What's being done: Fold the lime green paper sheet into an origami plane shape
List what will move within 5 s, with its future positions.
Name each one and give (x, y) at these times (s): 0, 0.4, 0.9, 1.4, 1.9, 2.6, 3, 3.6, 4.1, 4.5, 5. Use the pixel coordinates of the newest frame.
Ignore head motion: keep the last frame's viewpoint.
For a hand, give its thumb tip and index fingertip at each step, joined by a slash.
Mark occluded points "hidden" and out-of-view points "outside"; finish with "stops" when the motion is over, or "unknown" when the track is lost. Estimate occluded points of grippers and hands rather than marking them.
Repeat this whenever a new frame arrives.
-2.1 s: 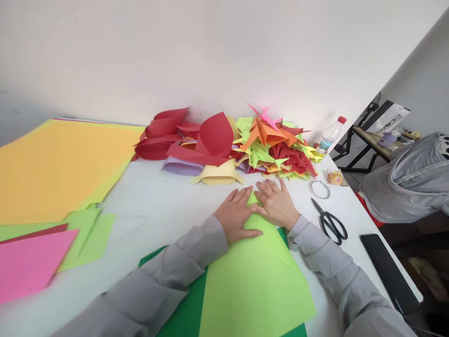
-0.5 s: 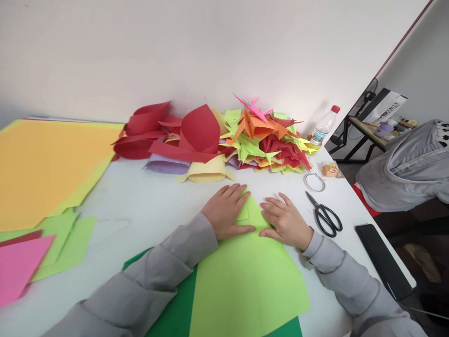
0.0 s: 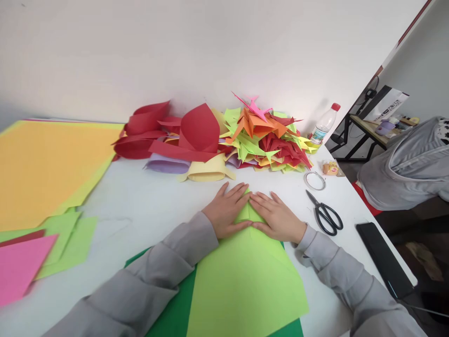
lime green folded paper sheet: (246, 276) (246, 278) (246, 276) (245, 274) (245, 274) (245, 273) (247, 275) (254, 275) (256, 275) stops
left hand: (252, 221)/(251, 194) (254, 227)/(252, 194) (252, 222)/(251, 194) (246, 209)/(237, 195) (239, 214)/(225, 206) (243, 208)/(229, 210) (250, 222)/(247, 196) (253, 237)/(251, 206) (251, 232)/(252, 208) (253, 235)/(254, 208) (252, 221)/(250, 199)
right hand: (252, 225)/(248, 203) (249, 235)/(248, 202) (248, 237)/(247, 203) (251, 214)/(248, 206) (246, 211)/(244, 206) (243, 217)/(243, 202) (243, 216)/(243, 196) (251, 196)/(249, 190) (254, 192)/(251, 188) stops

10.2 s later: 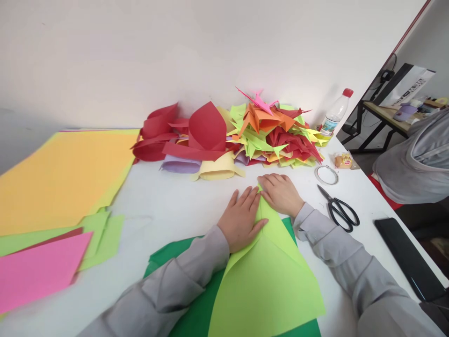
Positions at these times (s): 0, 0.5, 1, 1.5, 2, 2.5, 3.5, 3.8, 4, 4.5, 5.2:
left hand: (266, 217)/(261, 194) (266, 217)/(260, 194) (267, 218)/(260, 194) (267, 218)/(261, 194) (268, 218)/(260, 195) (268, 218)/(261, 195) (267, 218)/(261, 194) (267, 218)/(260, 192) (267, 218)/(260, 193) (259, 215)/(259, 199) (250, 230)/(254, 212)
right hand: (261, 192)/(258, 180) (259, 190)/(259, 187) (260, 190)/(260, 188) (260, 190)/(259, 189) (260, 186)/(258, 186) (258, 182)/(259, 183) (265, 185)/(256, 183) (262, 190)/(252, 185) (261, 191)/(255, 187) (254, 191)/(258, 191) (251, 199)/(258, 185)

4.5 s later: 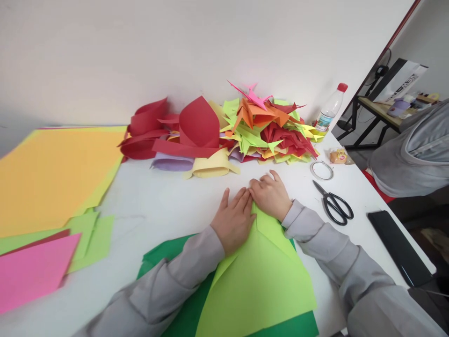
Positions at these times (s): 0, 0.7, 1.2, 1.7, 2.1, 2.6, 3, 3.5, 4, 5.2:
lime green folded paper sheet: (257, 270) (258, 268) (262, 254) (262, 254) (262, 253) (261, 253) (261, 253) (261, 255) (261, 254) (262, 259)
left hand: (254, 212)/(254, 195) (246, 227)/(250, 209) (245, 222)/(250, 207) (221, 253)/(240, 233) (201, 273)/(230, 257) (189, 291)/(224, 276) (199, 285)/(218, 284) (253, 215)/(264, 207) (252, 217)/(264, 211) (254, 223)/(266, 215)
right hand: (250, 188)/(254, 188) (247, 196)/(253, 182) (250, 189)/(259, 173) (251, 190)/(258, 173) (252, 190)/(258, 173) (252, 190)/(258, 173) (257, 187)/(258, 174) (260, 185)/(257, 173) (270, 180)/(261, 170) (266, 177)/(262, 180)

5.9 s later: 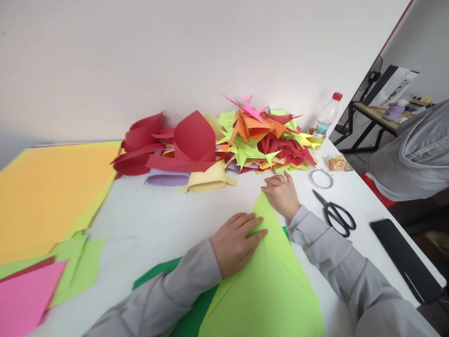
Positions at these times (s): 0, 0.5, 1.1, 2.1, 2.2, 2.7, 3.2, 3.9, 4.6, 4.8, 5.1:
lime green folded paper sheet: (264, 279) (265, 281) (268, 284) (263, 285) (263, 285) (262, 286) (263, 287) (263, 287) (257, 278) stops
left hand: (255, 240)/(268, 233) (255, 235)/(264, 225) (240, 204)/(240, 207) (240, 206)/(239, 209) (240, 205)/(238, 210) (237, 204)/(236, 210) (241, 204)/(238, 207) (232, 194)/(236, 202) (247, 215)/(250, 206) (258, 228)/(259, 207) (260, 235)/(264, 214)
right hand: (265, 190)/(261, 192) (256, 195)/(268, 193) (233, 218)/(246, 213) (231, 223)/(242, 223) (230, 224)/(242, 224) (228, 225)/(243, 224) (228, 224)/(245, 224) (228, 223)/(246, 223) (255, 196)/(255, 187) (256, 196)/(256, 190) (259, 192)/(259, 187)

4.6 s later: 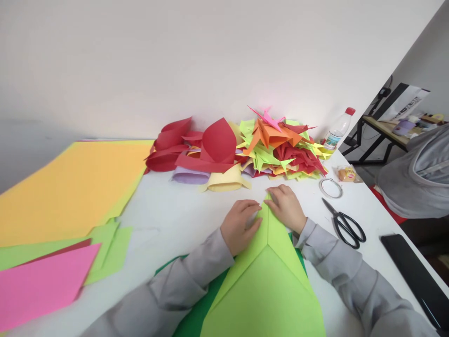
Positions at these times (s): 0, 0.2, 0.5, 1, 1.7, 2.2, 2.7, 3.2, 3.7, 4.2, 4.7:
lime green folded paper sheet: (267, 281) (263, 281) (265, 281) (265, 281) (263, 284) (258, 280) (256, 283) (242, 289) (241, 289) (240, 287) (246, 284)
left hand: (260, 217)/(263, 209) (268, 231)/(270, 211) (270, 238)/(274, 218) (271, 237)/(273, 218) (266, 224)/(270, 213) (266, 217)/(259, 212) (276, 212)/(270, 214) (272, 217)/(268, 223) (271, 218)/(266, 222) (269, 217)/(263, 220) (267, 216)/(261, 219)
right hand: (266, 200)/(267, 192) (267, 199)/(267, 194) (271, 197)/(270, 192) (273, 198)/(270, 197) (272, 197)/(270, 191) (269, 199)/(270, 192) (272, 204)/(277, 203) (269, 216)/(272, 215) (271, 214)/(275, 215) (274, 208)/(278, 208) (283, 193)/(282, 198)

